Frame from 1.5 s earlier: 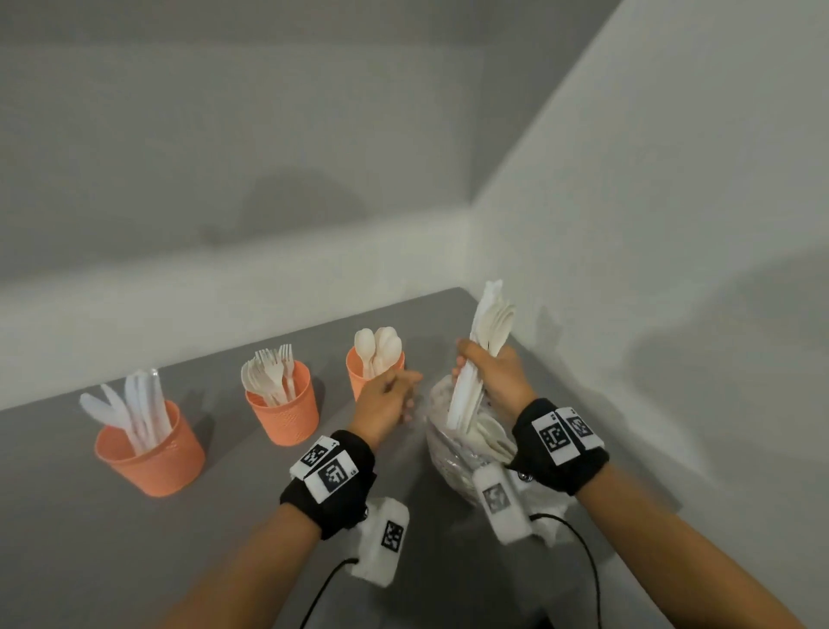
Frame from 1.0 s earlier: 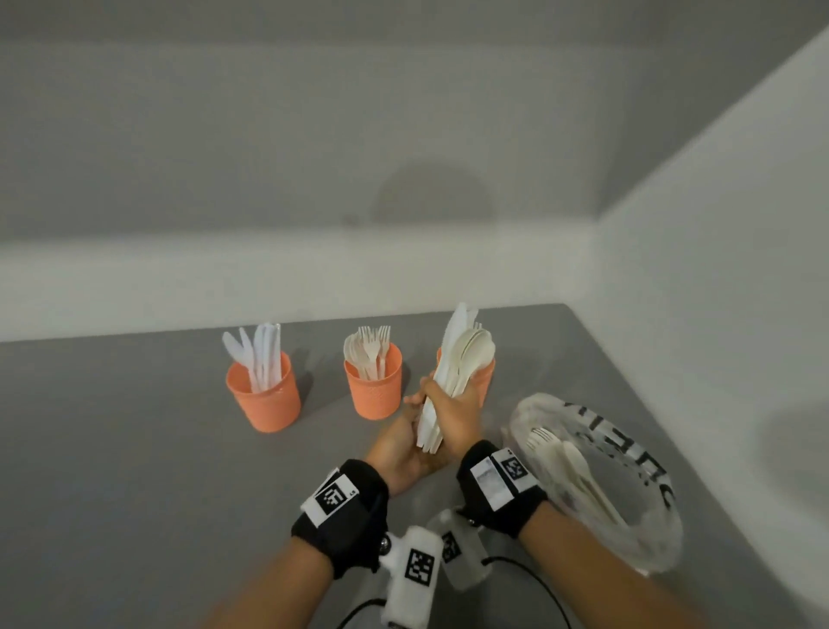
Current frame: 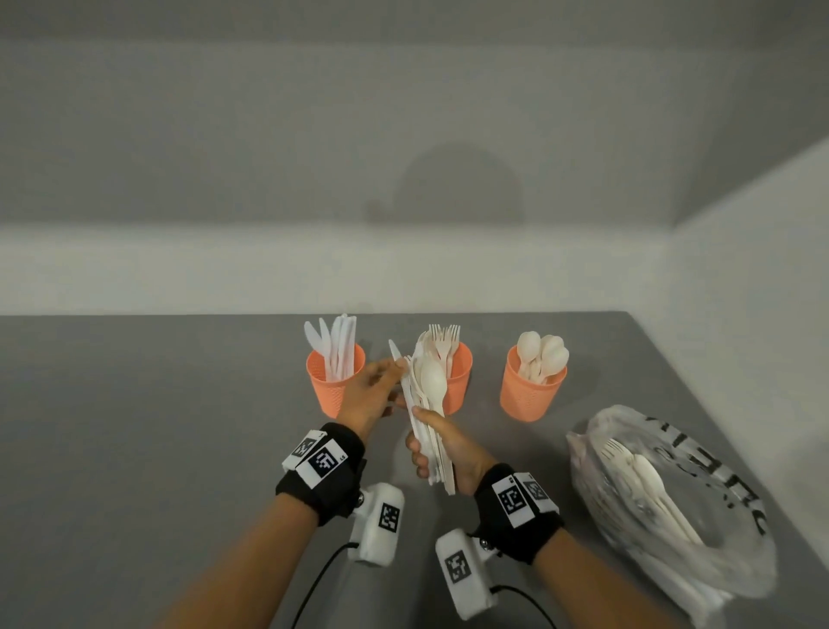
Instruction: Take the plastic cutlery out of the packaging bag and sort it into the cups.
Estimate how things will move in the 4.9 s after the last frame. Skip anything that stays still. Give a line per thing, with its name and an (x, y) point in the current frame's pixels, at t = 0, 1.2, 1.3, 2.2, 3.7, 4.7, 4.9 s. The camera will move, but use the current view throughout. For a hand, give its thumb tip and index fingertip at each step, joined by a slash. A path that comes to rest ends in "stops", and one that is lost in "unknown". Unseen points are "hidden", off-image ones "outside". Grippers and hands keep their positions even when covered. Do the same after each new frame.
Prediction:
bunch of white plastic cutlery: (427, 412) (437, 427) (434, 428) (423, 418) (452, 413) (478, 401) (476, 403)
few white plastic knives: hidden (381, 389) (377, 386) (330, 349) hidden hidden hidden
left hand: (402, 359)/(405, 365) (411, 366)/(409, 380) (406, 370)/(404, 377) (309, 306)/(317, 313) (432, 377)/(444, 376) (453, 368)/(467, 393) (453, 373)/(471, 389)
right hand: (409, 406)/(398, 413) (415, 432)/(403, 430) (415, 436)/(396, 427) (408, 399)/(396, 427) (444, 389)/(426, 404) (469, 406)/(464, 418) (465, 409)/(457, 422)

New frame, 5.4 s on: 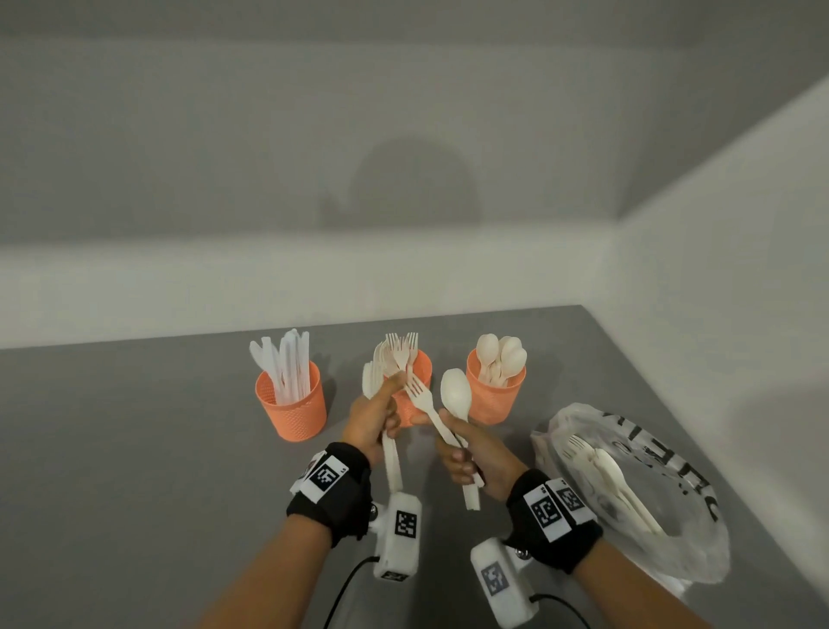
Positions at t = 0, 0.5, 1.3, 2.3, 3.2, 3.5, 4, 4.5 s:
clear plastic bag with black lettering: (635, 495) (635, 495) (635, 495) (635, 495) (641, 498) (635, 497) (632, 504) (618, 512)
bunch of white plastic cutlery: (457, 434) (489, 414) (506, 338) hidden hidden hidden hidden hidden
few white plastic forks: (385, 425) (400, 406) (394, 330) hidden hidden hidden hidden hidden
bunch of white plastic cutlery: hidden hidden hidden hidden hidden (589, 471) (612, 473) (640, 400)
left hand: (404, 375)/(403, 394) (396, 369)/(413, 387) (400, 322)/(400, 320) (508, 348)/(507, 330) (564, 462)/(577, 435) (560, 463)/(572, 439) (561, 453)/(571, 436) (539, 401)/(548, 414)
right hand: (439, 408)/(416, 424) (466, 389)/(448, 401) (482, 314)/(484, 340) (558, 357)/(565, 379) (597, 499)/(614, 471) (583, 490)/(597, 478) (605, 498)/(613, 464) (601, 377)/(620, 382)

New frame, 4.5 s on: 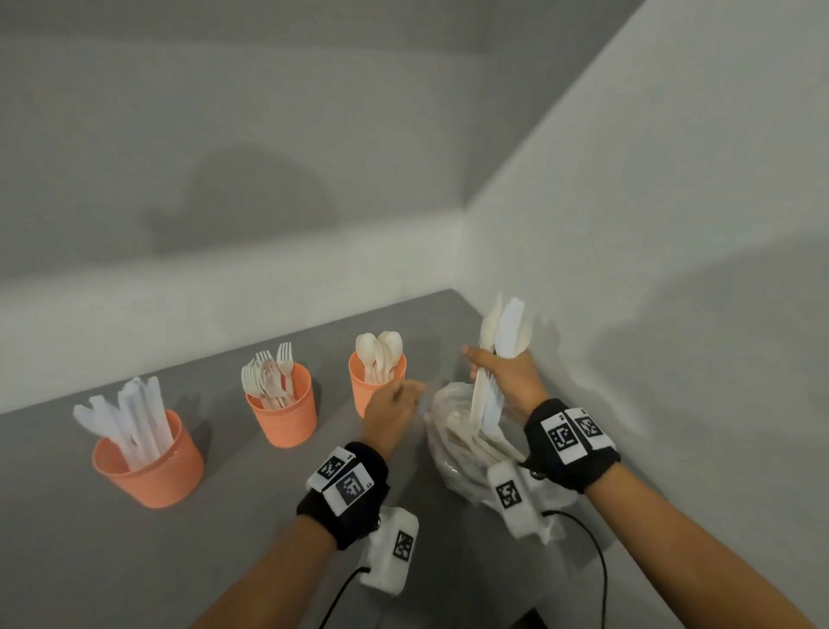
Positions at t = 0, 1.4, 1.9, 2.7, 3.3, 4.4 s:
bunch of white plastic cutlery: (496, 361) (251, 445) (249, 459) (262, 459) (274, 456) (278, 458)
few white plastic knives: hidden hidden hidden (178, 488) (178, 484) (195, 470)
left hand: (416, 384)/(426, 394) (236, 439)/(225, 446) (228, 449)/(219, 472) (201, 421)/(195, 445) (158, 430)/(177, 434) (181, 438)/(192, 447)
right hand: (462, 349)/(478, 349) (216, 465)/(225, 451) (219, 495)/(225, 462) (228, 456)/(233, 453) (238, 451)/(239, 454) (245, 448)/(242, 460)

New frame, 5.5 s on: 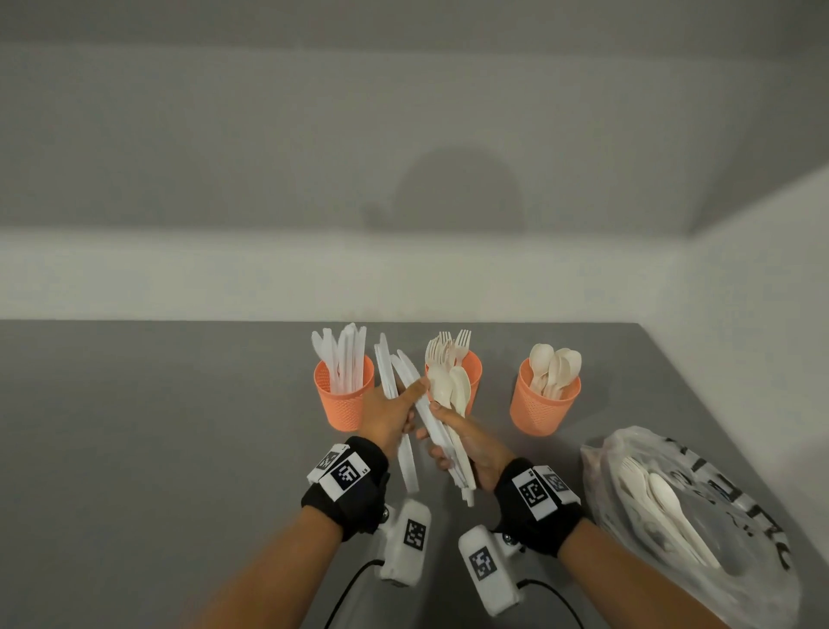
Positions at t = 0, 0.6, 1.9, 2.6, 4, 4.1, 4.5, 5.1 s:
bunch of white plastic cutlery: (449, 428) (461, 421) (449, 424) (468, 434) (538, 344) (538, 342) (547, 336) (555, 367)
few white plastic knives: (399, 409) (331, 348) hidden hidden hidden hidden hidden hidden
left hand: (424, 378)/(418, 393) (330, 305)/(336, 337) (428, 381)/(425, 376) (430, 397)/(422, 384) (442, 351)/(445, 347) (439, 358)/(442, 352) (451, 354)/(450, 345) (464, 348)/(452, 338)
right hand: (429, 400)/(414, 413) (432, 400)/(444, 413) (426, 404)/(424, 416) (456, 411)/(449, 434) (525, 354)/(547, 328) (526, 359)/(541, 326) (541, 351)/(552, 330) (534, 356)/(531, 349)

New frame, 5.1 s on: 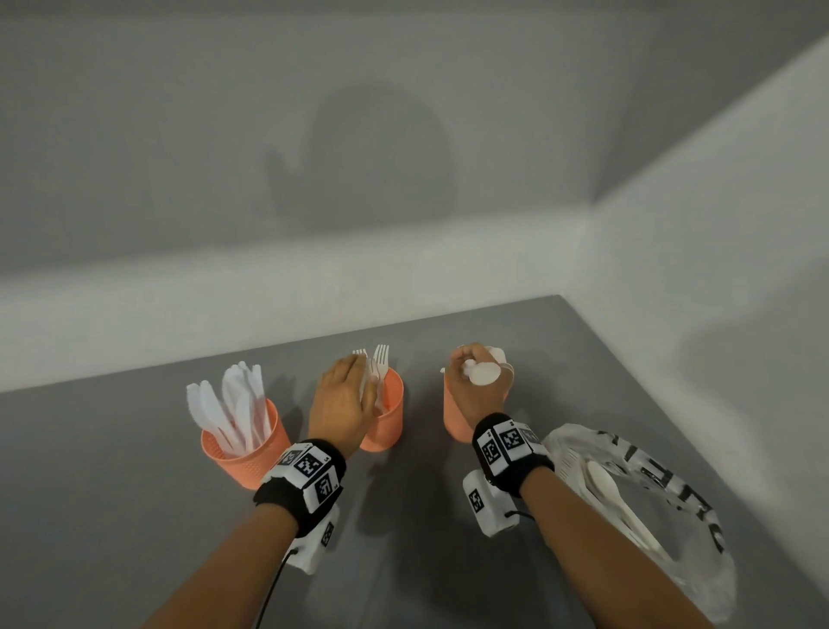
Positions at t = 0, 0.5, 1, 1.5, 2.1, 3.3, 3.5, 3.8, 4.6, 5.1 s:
clear plastic bag with black lettering: (645, 516) (645, 516) (645, 516) (645, 516) (633, 530) (612, 532) (614, 536) (620, 542) (635, 535) (635, 535)
bunch of white plastic cutlery: (479, 374) (485, 354) hidden hidden hidden hidden hidden hidden hidden hidden
bunch of white plastic forks and spoons: hidden hidden hidden hidden (587, 486) (626, 474) (628, 478) (628, 481) (543, 394) (405, 434)
left hand: (374, 375)/(365, 359) (372, 376)/(361, 357) (387, 372)/(361, 345) (434, 373)/(424, 338) (563, 475)/(579, 451) (552, 459)/(558, 432) (543, 460)/(550, 431) (553, 459)/(561, 432) (465, 418)/(503, 437) (412, 516)/(414, 489)
right hand: (456, 364)/(451, 359) (478, 342)/(460, 340) (445, 356)/(447, 337) (515, 352)/(507, 365) (605, 504)/(608, 502) (615, 505)/(605, 490) (615, 505)/(610, 497) (615, 512)/(608, 497) (519, 379)/(527, 381) (374, 435)/(378, 444)

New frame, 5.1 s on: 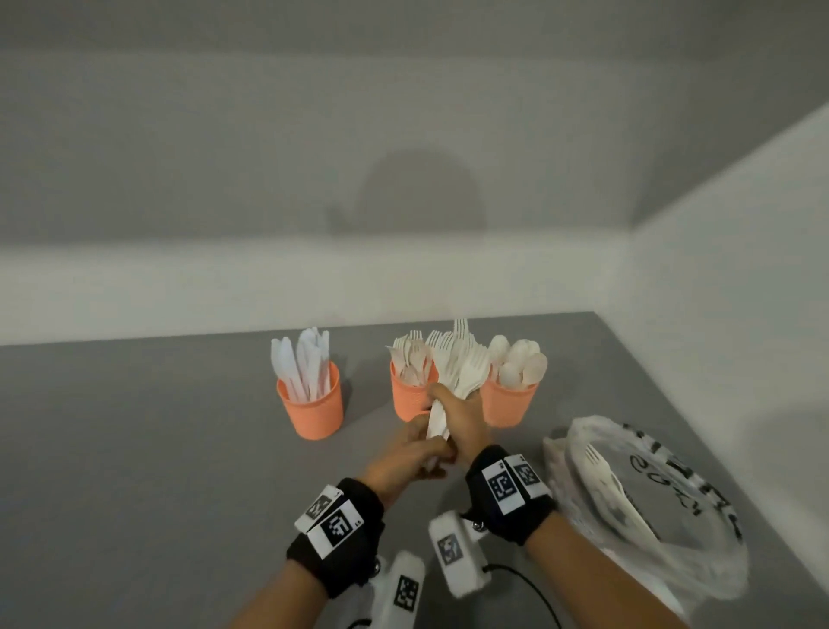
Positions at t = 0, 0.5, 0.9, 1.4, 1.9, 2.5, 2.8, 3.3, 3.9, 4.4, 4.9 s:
bunch of white plastic forks and spoons: (452, 389) (421, 425) (437, 425) (475, 431) (499, 423) (494, 412) (494, 419) (487, 426) (493, 440) (509, 444) (508, 425)
white plastic fork: hidden hidden hidden (386, 360) (393, 336) (427, 350) hidden hidden hidden hidden hidden
few white plastic forks: hidden hidden hidden hidden hidden hidden hidden (462, 392) (448, 388) (415, 350) (389, 317)
left hand: (454, 451)/(455, 435) (429, 434)/(436, 462) (421, 405)/(418, 425) (385, 355)/(376, 341) (390, 332)/(389, 322) (431, 322)/(435, 323) (454, 349)/(442, 338) (459, 374)/(457, 382) (472, 371)/(464, 373) (409, 316)/(420, 314) (381, 288)/(392, 282)
right hand: (424, 390)/(429, 395) (405, 412)/(397, 409) (416, 410)/(410, 411) (452, 414)/(449, 407) (479, 400)/(478, 401) (476, 390)/(471, 391) (481, 398)/(471, 395) (461, 405)/(453, 403) (467, 420)/(463, 418) (493, 423)/(486, 421) (493, 405)/(485, 400)

